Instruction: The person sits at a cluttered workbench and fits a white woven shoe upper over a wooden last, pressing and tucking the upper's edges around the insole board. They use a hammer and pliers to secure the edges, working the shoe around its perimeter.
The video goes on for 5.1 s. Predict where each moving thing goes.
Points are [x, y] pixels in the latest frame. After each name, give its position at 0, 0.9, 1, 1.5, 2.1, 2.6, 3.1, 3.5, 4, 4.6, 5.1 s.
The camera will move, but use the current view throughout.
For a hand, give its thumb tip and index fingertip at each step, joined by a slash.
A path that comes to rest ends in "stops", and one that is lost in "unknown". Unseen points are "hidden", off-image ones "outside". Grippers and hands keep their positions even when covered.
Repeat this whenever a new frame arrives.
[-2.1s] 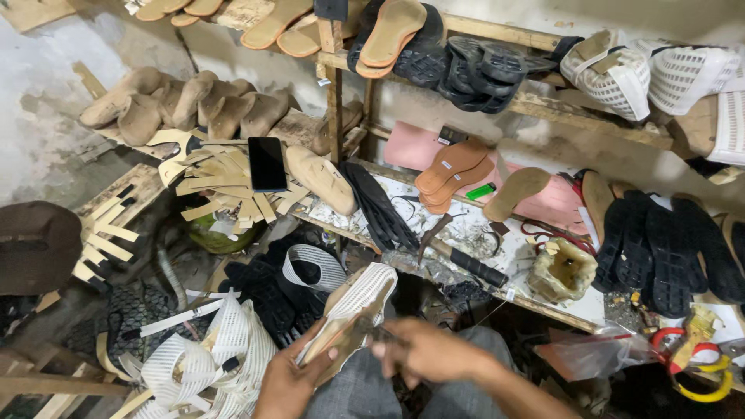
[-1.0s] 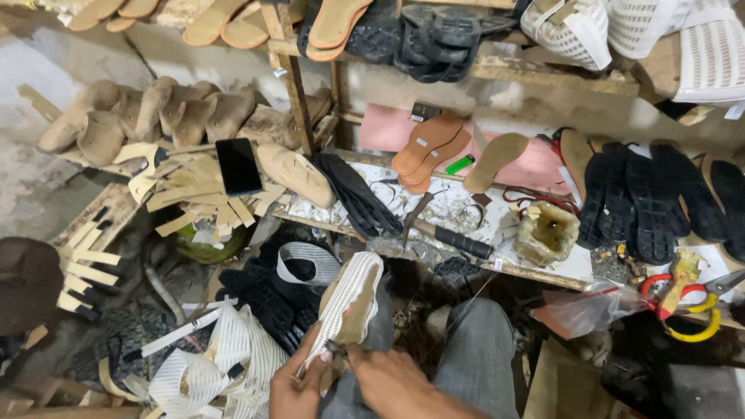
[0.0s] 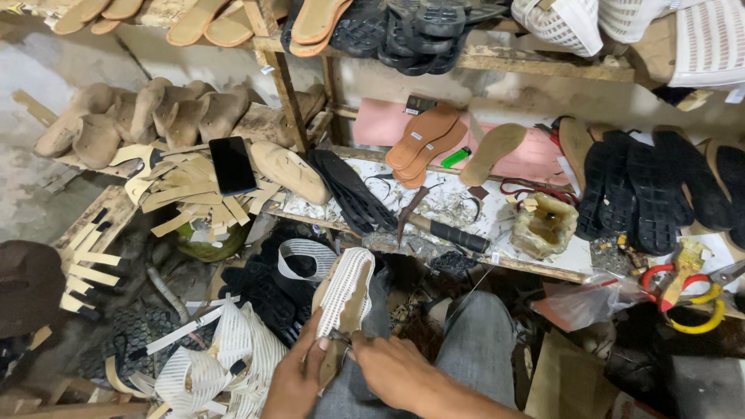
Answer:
white woven shoe on wooden last: [341, 308] [352, 321] [356, 323] [354, 330] [348, 323] [357, 308] [412, 281] [382, 239] [388, 242] [415, 262] [407, 277]
metal lasting pliers: [341, 338] [448, 182] [452, 187] [462, 196] stops
hammer with black grip: [442, 230] [442, 230] [442, 230] [424, 231] [381, 340] [441, 207] stops
left hand: [325, 342]/[320, 312] [335, 340]/[327, 302] [342, 341]/[332, 307] [343, 350]/[338, 313] [340, 352]/[337, 305] [351, 330]/[342, 292] [362, 271]/[371, 260] [345, 214]/[366, 216] [357, 215]/[378, 215] [392, 236]/[402, 229] [361, 241]/[367, 235]
right hand: [358, 359]/[364, 350] [444, 202]/[454, 182] [455, 202]/[464, 182] [428, 254]/[432, 239] [386, 352]/[388, 325] [431, 240]/[433, 218] [422, 322]/[432, 286] [467, 314]/[476, 282] [457, 337]/[463, 306] [429, 306]/[448, 270] [405, 301]/[412, 275]

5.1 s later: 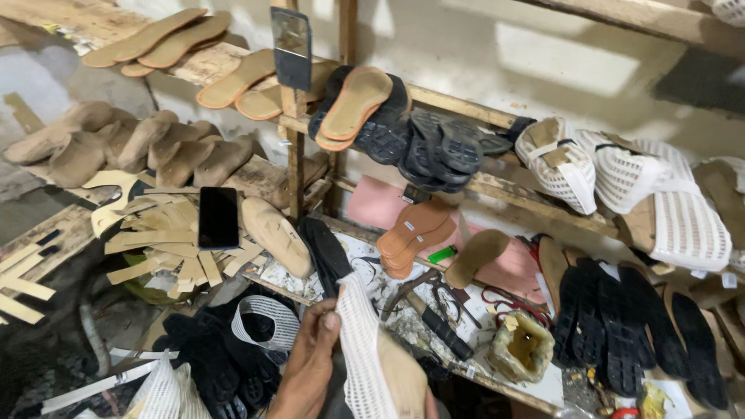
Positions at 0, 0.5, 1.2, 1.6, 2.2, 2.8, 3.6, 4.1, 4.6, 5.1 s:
white woven shoe on wooden last: [375, 355] [356, 353] [339, 400] [323, 387] [320, 390] [334, 386] stops
green lighter: [441, 255] [441, 255] [441, 255] [441, 255] [415, 303] [374, 384] [368, 377] [367, 380] [365, 383] [419, 311]
left hand: [338, 311]/[344, 303] [364, 365]/[359, 308] [344, 375]/[345, 369] [333, 376]/[328, 350] [331, 383]/[321, 347] [337, 379]/[339, 351] [332, 376]/[332, 348] [332, 377]/[330, 353] [331, 375]/[330, 354] [337, 384]/[333, 352]
right hand: [367, 380]/[379, 352] [400, 356]/[404, 333] [366, 371]/[359, 360] [432, 272]/[428, 263] [415, 310]/[425, 283] [378, 363]/[360, 393] [374, 365]/[364, 390] [364, 373]/[361, 381] [371, 377]/[369, 386] [404, 315]/[412, 302]

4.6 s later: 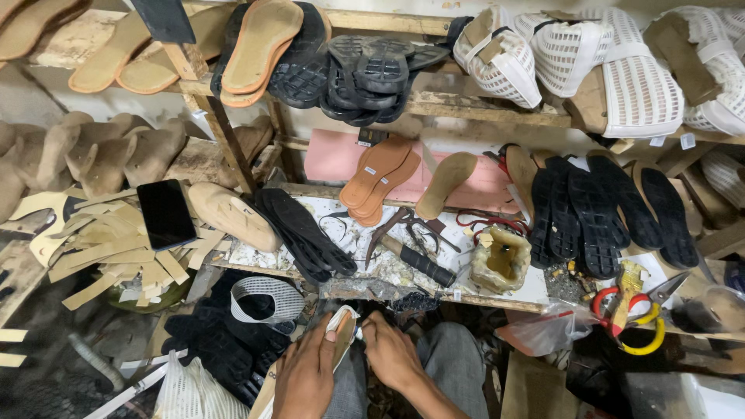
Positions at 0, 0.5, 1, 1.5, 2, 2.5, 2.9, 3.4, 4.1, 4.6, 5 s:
white woven shoe on wooden last: [334, 346] [332, 346] [331, 343] [325, 339] [336, 340] [333, 340] [318, 367] [326, 343] [314, 364] [322, 345] [325, 344]
metal lasting pliers: [420, 229] [420, 229] [420, 212] [443, 201] [361, 336] [352, 338] [345, 341] [355, 334] [338, 334] [344, 336] [350, 334]
green lighter: [360, 333] [393, 254] [401, 224] stops
left hand: [329, 334]/[325, 315] [337, 340]/[327, 312] [327, 334]/[325, 310] [334, 350]/[321, 304] [348, 356]/[337, 301] [348, 356]/[332, 308] [333, 338]/[334, 318] [337, 344]/[328, 315] [321, 333]/[326, 314] [331, 344]/[320, 319] [338, 345]/[325, 314]
right hand: [369, 324]/[370, 333] [385, 260]/[391, 245] [423, 227]/[423, 213] [431, 213]/[439, 206] [389, 350]/[378, 323] [377, 351]/[373, 332] [366, 349]/[366, 337] [387, 348]/[374, 333] [347, 345]/[354, 332] [374, 351]/[363, 336] [375, 347]/[371, 335]

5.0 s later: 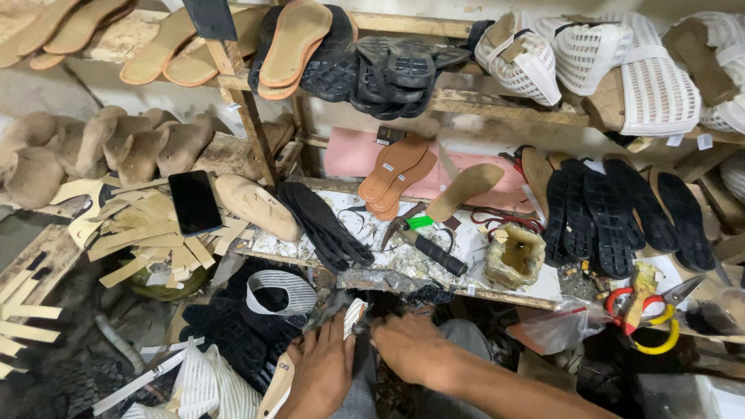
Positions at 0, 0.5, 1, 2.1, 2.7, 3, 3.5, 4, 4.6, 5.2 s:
white woven shoe on wooden last: [338, 340] [321, 359] [333, 338] [326, 339] [313, 357] [321, 351] [318, 352] [322, 354] [317, 348] [339, 308]
metal lasting pliers: [364, 329] [350, 326] [362, 324] [356, 323] [347, 318] [353, 320] [349, 321] [355, 322] [345, 313] [349, 272]
left hand: [350, 341]/[339, 310] [334, 323]/[343, 312] [345, 338]/[337, 309] [339, 330]/[333, 306] [325, 312]/[336, 316] [331, 325]/[327, 314] [331, 323]/[332, 309] [338, 317]/[333, 308] [325, 300]/[332, 295] [330, 274]/[327, 249]
right hand: [388, 344]/[384, 332] [357, 336]/[360, 321] [387, 341]/[377, 327] [381, 348]/[372, 333] [354, 330]/[362, 321] [371, 336]/[366, 327] [364, 336]/[363, 330] [371, 341]/[370, 332] [370, 328]/[359, 311] [381, 286]/[377, 269]

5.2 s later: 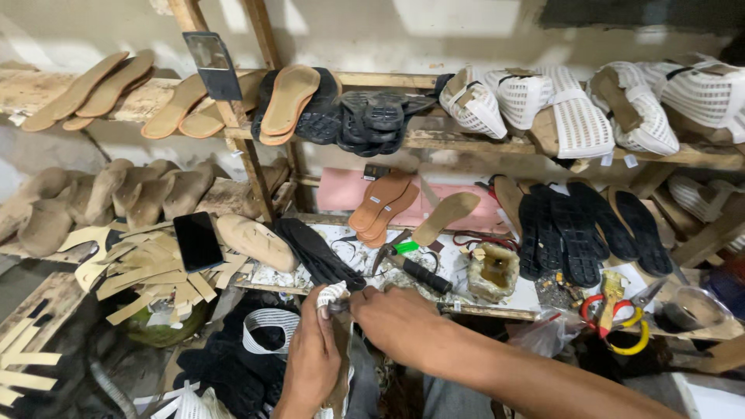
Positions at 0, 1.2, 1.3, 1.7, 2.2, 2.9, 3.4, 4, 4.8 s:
white woven shoe on wooden last: [334, 346] [307, 362] [300, 361] [327, 343] [339, 338] [354, 333] [348, 343] [334, 334] [315, 336]
metal lasting pliers: [341, 306] [315, 328] [354, 290] [424, 238] [429, 245] stops
hammer with black grip: [412, 268] [412, 268] [412, 268] [412, 268] [399, 256] [395, 274] [371, 300] [350, 358] [355, 371]
left hand: [324, 312]/[321, 288] [287, 315]/[296, 307] [273, 311]/[277, 301] [310, 288]/[321, 285] [333, 283]/[346, 283] [329, 273]/[351, 276] [324, 280]/[348, 282] [303, 285]/[323, 283] [296, 287]/[311, 286]
right hand: [374, 320]/[368, 304] [348, 339]/[344, 324] [364, 297]/[368, 286] [432, 249]/[437, 235] [407, 266]/[412, 240] [403, 305]/[406, 277] [377, 335]/[372, 310] [380, 369]/[361, 340] [374, 382]/[373, 360]

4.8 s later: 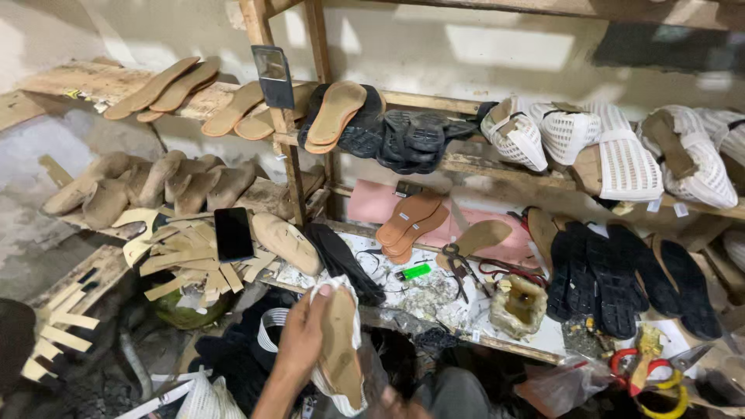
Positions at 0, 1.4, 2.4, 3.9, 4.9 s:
white woven shoe on wooden last: [338, 343] [397, 339] [393, 310] [338, 328] [359, 327]
green lighter: [414, 271] [414, 271] [414, 271] [404, 281] [407, 342]
left hand: [325, 292]/[339, 293] [359, 257]/[380, 254] [358, 254]/[367, 256] [326, 281]/[335, 276] [362, 311]/[363, 296]
right hand: [390, 400]/[391, 377] [424, 380]/[421, 360] [391, 361]/[421, 317] [416, 296]/[408, 280] [395, 317]/[380, 341]

